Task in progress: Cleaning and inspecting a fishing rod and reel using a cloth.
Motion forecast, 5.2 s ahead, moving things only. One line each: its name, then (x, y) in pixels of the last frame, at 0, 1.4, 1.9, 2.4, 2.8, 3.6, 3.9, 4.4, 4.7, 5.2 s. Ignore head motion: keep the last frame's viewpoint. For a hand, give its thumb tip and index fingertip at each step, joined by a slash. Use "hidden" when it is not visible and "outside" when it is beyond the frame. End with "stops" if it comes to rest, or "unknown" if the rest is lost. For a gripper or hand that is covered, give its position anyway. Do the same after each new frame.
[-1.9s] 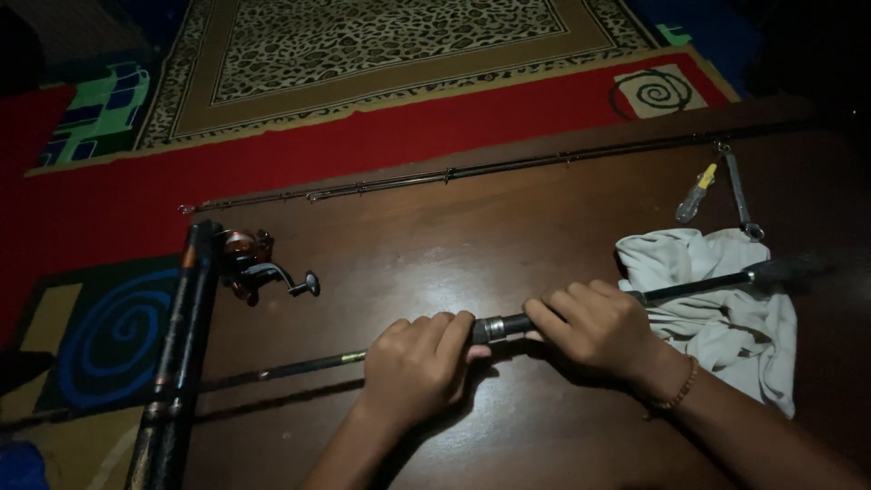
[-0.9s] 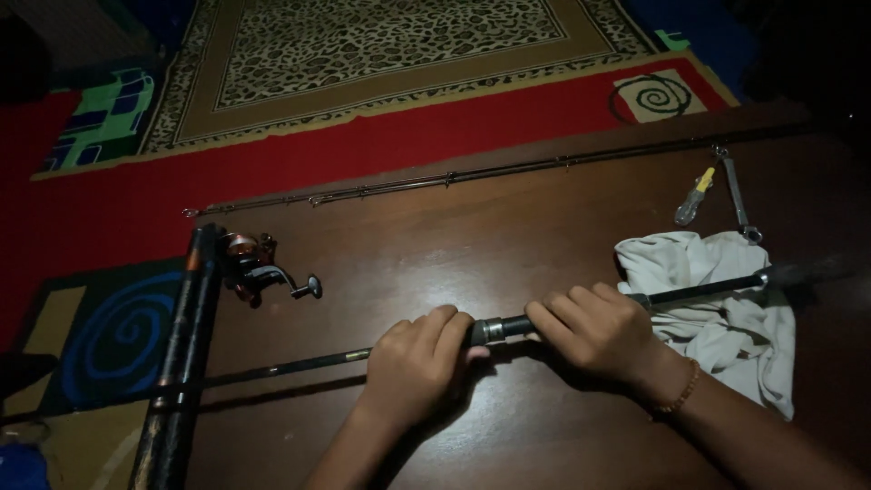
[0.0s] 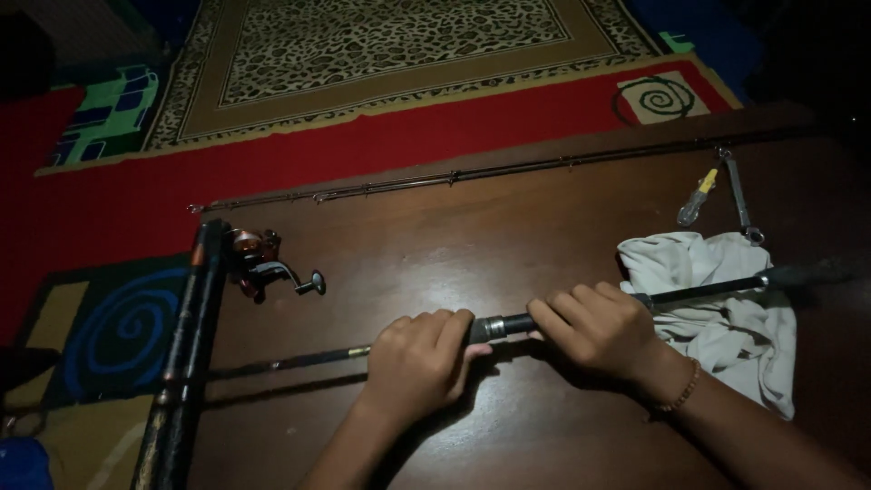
left hand: (488, 334)/(463, 317) (490, 340)/(464, 310) (477, 333)/(468, 316) (471, 329)/(466, 311) (483, 337)/(465, 317) (482, 333)/(466, 308) (479, 330)/(467, 318) (490, 340)/(464, 294) (490, 338)/(463, 296) (481, 328)/(462, 311)

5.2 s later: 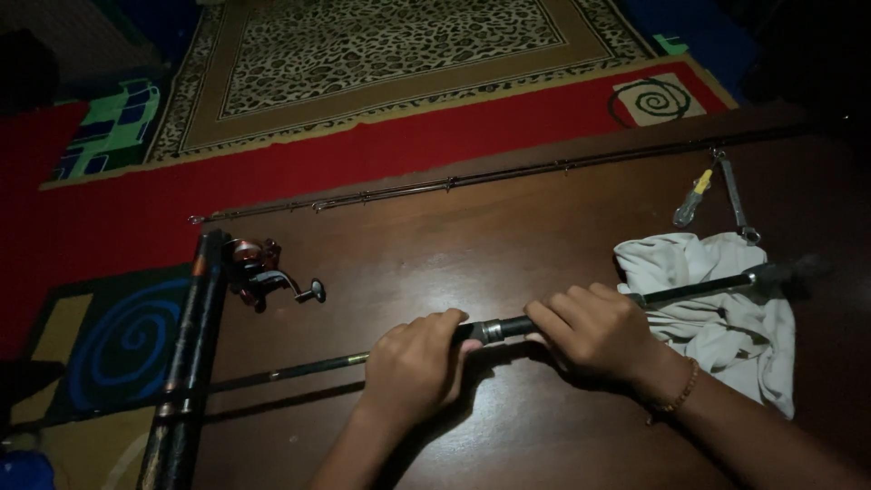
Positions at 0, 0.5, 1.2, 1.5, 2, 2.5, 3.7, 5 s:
left hand: (478, 333)/(460, 315) (483, 340)/(466, 308) (477, 334)/(462, 307) (477, 335)/(465, 316) (489, 348)/(464, 305) (477, 331)/(462, 308) (475, 329)/(463, 312) (481, 336)/(458, 321)

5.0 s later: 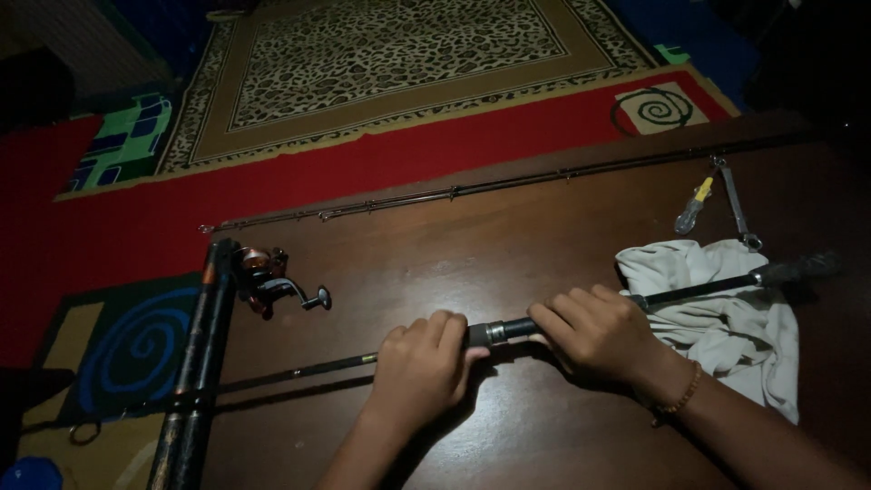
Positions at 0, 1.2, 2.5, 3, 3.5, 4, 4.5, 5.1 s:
left hand: (483, 339)/(459, 324) (475, 346)/(445, 315) (462, 335)/(451, 341) (474, 344)/(456, 322) (471, 337)/(452, 312) (463, 328)/(450, 332) (472, 332)/(456, 328) (471, 335)/(455, 331)
right hand: (531, 324)/(538, 307) (537, 321)/(545, 301) (545, 322)/(513, 319) (541, 324)/(515, 313) (545, 313)/(524, 295) (541, 322)/(546, 299) (543, 317)/(549, 298) (539, 324)/(547, 301)

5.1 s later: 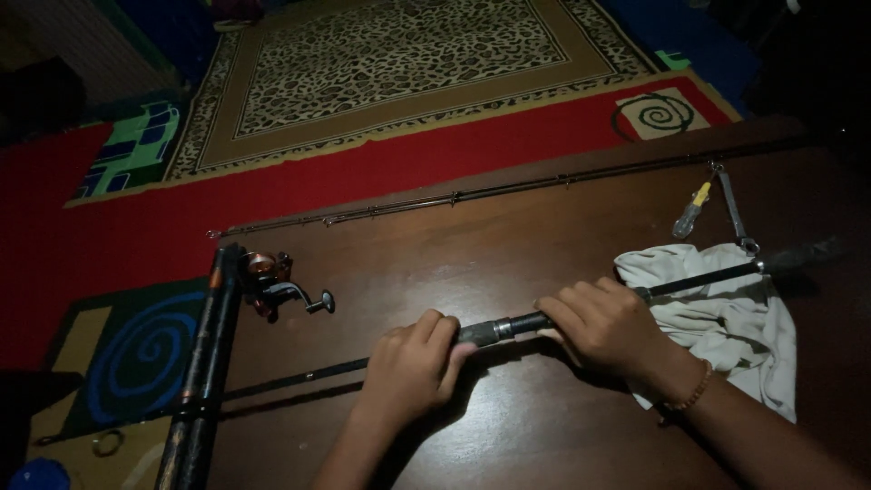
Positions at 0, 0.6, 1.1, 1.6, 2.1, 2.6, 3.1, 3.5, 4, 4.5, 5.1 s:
left hand: (470, 338)/(454, 334) (472, 338)/(446, 328) (478, 349)/(447, 316) (469, 340)/(450, 314) (463, 334)/(449, 341) (479, 353)/(448, 322) (457, 336)/(446, 345) (473, 347)/(449, 316) (466, 348)/(450, 333) (469, 351)/(455, 320) (473, 351)/(459, 313)

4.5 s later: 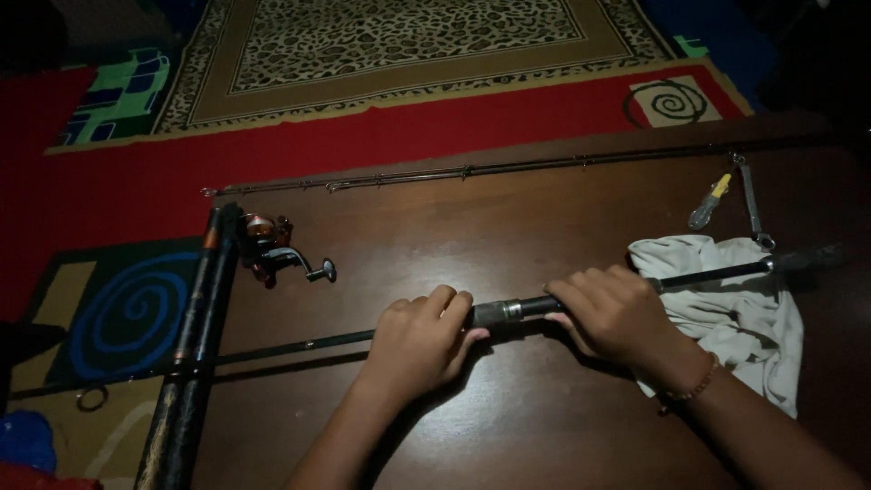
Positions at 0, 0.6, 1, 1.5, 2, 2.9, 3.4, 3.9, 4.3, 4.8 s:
left hand: (481, 326)/(466, 295) (485, 327)/(473, 288) (479, 322)/(467, 294) (492, 321)/(465, 297) (484, 317)/(462, 285) (485, 314)/(463, 291) (494, 321)/(467, 285) (477, 306)/(461, 298) (490, 314)/(468, 294) (489, 315)/(466, 291)

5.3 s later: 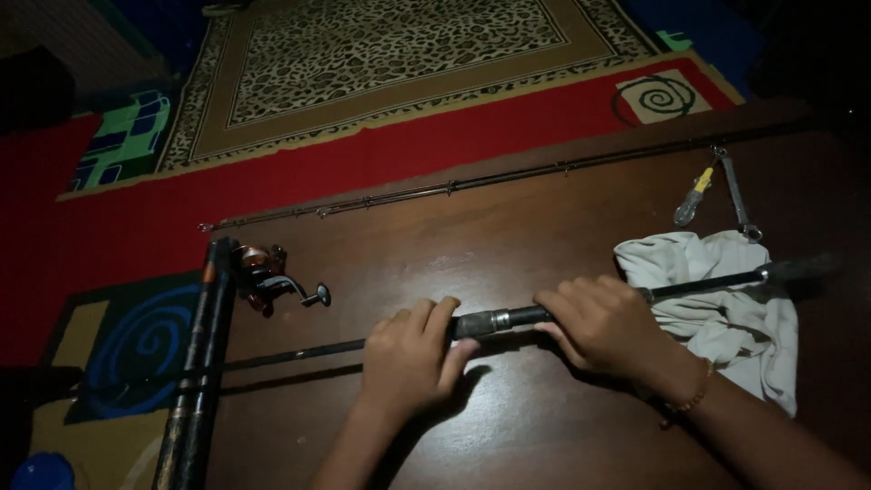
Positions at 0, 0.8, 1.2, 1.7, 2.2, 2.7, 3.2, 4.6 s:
left hand: (472, 335)/(452, 300) (457, 322)/(446, 323) (472, 333)/(453, 308) (475, 330)/(450, 296) (454, 316)/(443, 319) (472, 328)/(452, 309) (483, 334)/(450, 293) (472, 326)/(453, 313)

